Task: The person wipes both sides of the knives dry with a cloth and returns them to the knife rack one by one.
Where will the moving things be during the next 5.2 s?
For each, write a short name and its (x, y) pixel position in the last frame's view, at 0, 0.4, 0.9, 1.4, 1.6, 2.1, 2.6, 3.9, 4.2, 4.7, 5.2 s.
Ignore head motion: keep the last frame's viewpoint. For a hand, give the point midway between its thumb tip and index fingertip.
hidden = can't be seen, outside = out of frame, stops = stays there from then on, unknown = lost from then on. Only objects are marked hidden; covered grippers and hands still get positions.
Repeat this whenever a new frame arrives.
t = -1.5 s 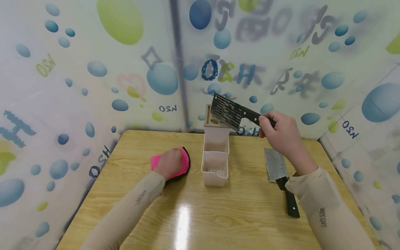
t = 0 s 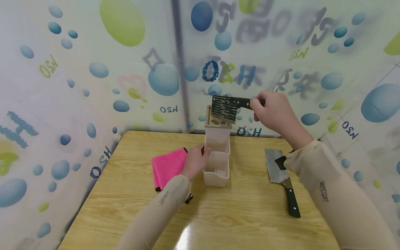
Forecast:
black patterned cleaver: (233, 106) (230, 104) (225, 103) (222, 101) (220, 101) (217, 102) (214, 103) (212, 103) (211, 104) (210, 106) (210, 108)
right hand: (251, 105) (247, 102) (242, 100) (238, 93) (234, 91) (225, 90) (216, 89) (208, 88) (207, 90) (206, 91) (205, 92)

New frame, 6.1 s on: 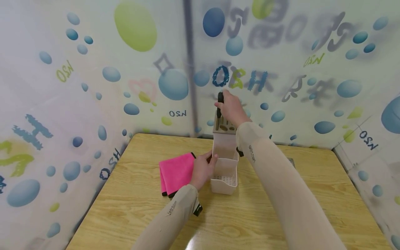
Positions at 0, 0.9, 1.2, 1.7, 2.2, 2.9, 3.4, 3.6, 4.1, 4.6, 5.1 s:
silver cleaver with black handle: (292, 162) (292, 162) (292, 162) (292, 162) (292, 162) (292, 162) (292, 162) (292, 162) (292, 162) (292, 162) (292, 187)
left hand: (212, 152) (212, 152) (212, 152) (212, 152) (212, 152) (194, 151) (183, 162) (184, 170) (185, 172) (184, 171) (185, 174)
right hand: (214, 102) (213, 104) (216, 105) (229, 111) (253, 120) (274, 140) (281, 155) (282, 163) (288, 181) (294, 191) (298, 201)

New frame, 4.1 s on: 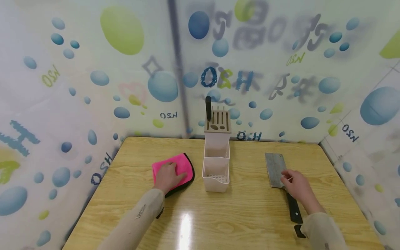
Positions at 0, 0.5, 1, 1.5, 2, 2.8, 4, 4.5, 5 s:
silver cleaver with black handle: (279, 180) (279, 180) (281, 180) (281, 180) (278, 178) (274, 175) (265, 169) (264, 161) (254, 154)
pink cloth with black edging: (173, 173) (173, 173) (173, 173) (172, 172) (172, 172) (171, 170) (171, 167) (173, 160) (180, 153)
left hand: (178, 173) (178, 172) (178, 175) (176, 174) (174, 173) (172, 172) (168, 172) (168, 159) (174, 152)
right hand: (278, 176) (284, 185) (289, 195) (289, 201) unknown

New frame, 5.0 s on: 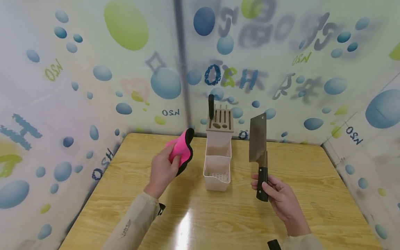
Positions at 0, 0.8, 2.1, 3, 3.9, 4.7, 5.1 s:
silver cleaver with black handle: (259, 155) (250, 146) (230, 151) (229, 150) (232, 148) (233, 147) (237, 146)
pink cloth with black edging: (181, 151) (193, 139) (212, 123) (214, 124) (219, 134) (218, 136) (215, 138)
left hand: (176, 150) (188, 138) (212, 118) (218, 122) (224, 135) (227, 138) (224, 139)
right hand: (258, 177) (246, 170) (230, 177) (229, 175) (230, 172) (230, 170) (232, 168)

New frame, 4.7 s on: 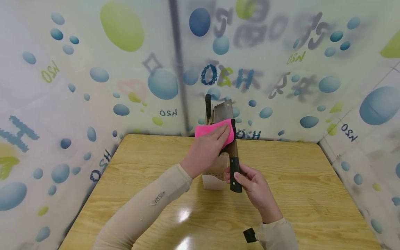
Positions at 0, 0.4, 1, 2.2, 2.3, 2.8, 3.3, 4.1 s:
silver cleaver with black handle: (231, 146) (234, 144) (236, 142) (230, 143) (229, 143) (225, 147) stops
pink cloth with black edging: (216, 135) (213, 137) (211, 140) (204, 136) (203, 134) (201, 122) (199, 115) (206, 124)
left hand: (224, 137) (222, 138) (221, 141) (211, 136) (210, 134) (208, 123) (206, 115) (214, 125)

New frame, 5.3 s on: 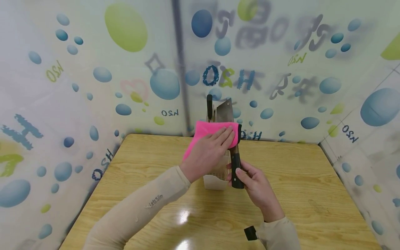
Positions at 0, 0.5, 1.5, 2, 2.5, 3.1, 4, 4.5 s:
silver cleaver with black handle: (232, 142) (233, 140) (237, 132) (235, 131) (240, 164) (231, 139) stops
pink cloth with black edging: (213, 138) (214, 141) (214, 149) (217, 149) (216, 146) (211, 142) (205, 139) (200, 136)
left hand: (225, 141) (226, 144) (229, 154) (230, 156) (230, 154) (224, 148) (219, 142) (216, 138)
right hand: (229, 165) (231, 160) (236, 158) (235, 158) (235, 159) (231, 163) (235, 161) (231, 165)

